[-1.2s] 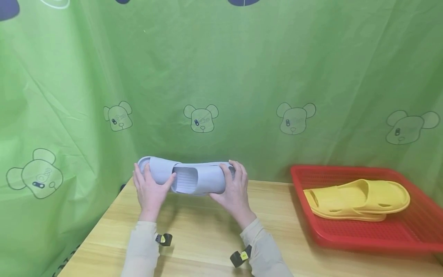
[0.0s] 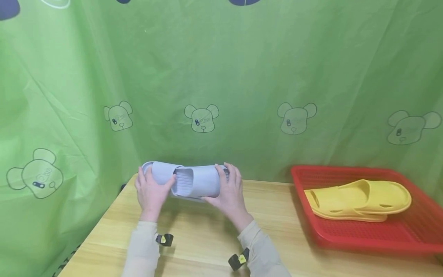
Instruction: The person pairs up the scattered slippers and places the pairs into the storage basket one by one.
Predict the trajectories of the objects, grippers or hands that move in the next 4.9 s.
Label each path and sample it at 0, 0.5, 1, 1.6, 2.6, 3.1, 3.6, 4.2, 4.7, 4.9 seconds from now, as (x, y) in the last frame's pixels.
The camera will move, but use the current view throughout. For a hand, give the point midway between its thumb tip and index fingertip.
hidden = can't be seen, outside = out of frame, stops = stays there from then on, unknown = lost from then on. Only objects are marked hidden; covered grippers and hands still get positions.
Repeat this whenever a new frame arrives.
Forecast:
pair of light purple slippers: (186, 181) (184, 185) (184, 186) (185, 182) (195, 188) (197, 189) stops
left hand: (174, 171) (173, 173) (173, 174) (177, 171) (189, 188) (191, 192) (195, 193) (194, 190) stops
right hand: (220, 181) (220, 184) (219, 185) (222, 184) (232, 184) stops

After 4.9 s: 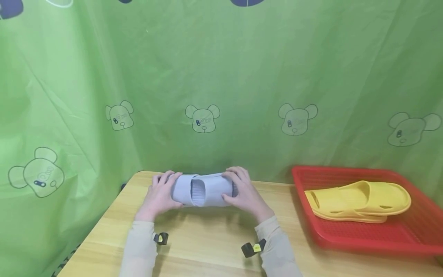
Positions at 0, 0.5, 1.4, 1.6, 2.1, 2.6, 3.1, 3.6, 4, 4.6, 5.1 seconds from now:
pair of light purple slippers: (201, 190) (200, 187) (199, 183) (199, 183) (208, 181) (224, 182) (243, 182) (265, 179) (286, 176) (311, 178) (333, 183)
left hand: (194, 188) (193, 186) (194, 183) (194, 182) (201, 179) (202, 177) (207, 176) (218, 178) (231, 184) (247, 192) (258, 194)
right hand: (233, 184) (229, 186) (231, 181) (231, 181) (242, 178) (261, 179) (281, 180) (305, 177) (327, 175) (356, 177) (381, 181)

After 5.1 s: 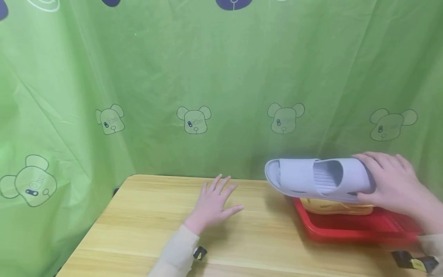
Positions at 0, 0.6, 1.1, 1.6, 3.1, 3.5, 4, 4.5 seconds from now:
pair of light purple slippers: (320, 179) (345, 185) (359, 190) (363, 195) (358, 208) (358, 210) stops
left hand: (251, 193) (269, 190) (284, 192) (299, 197) unknown
right hand: (364, 176) (388, 180) (405, 182) (408, 187) (393, 200) (390, 203) (390, 204) (393, 206)

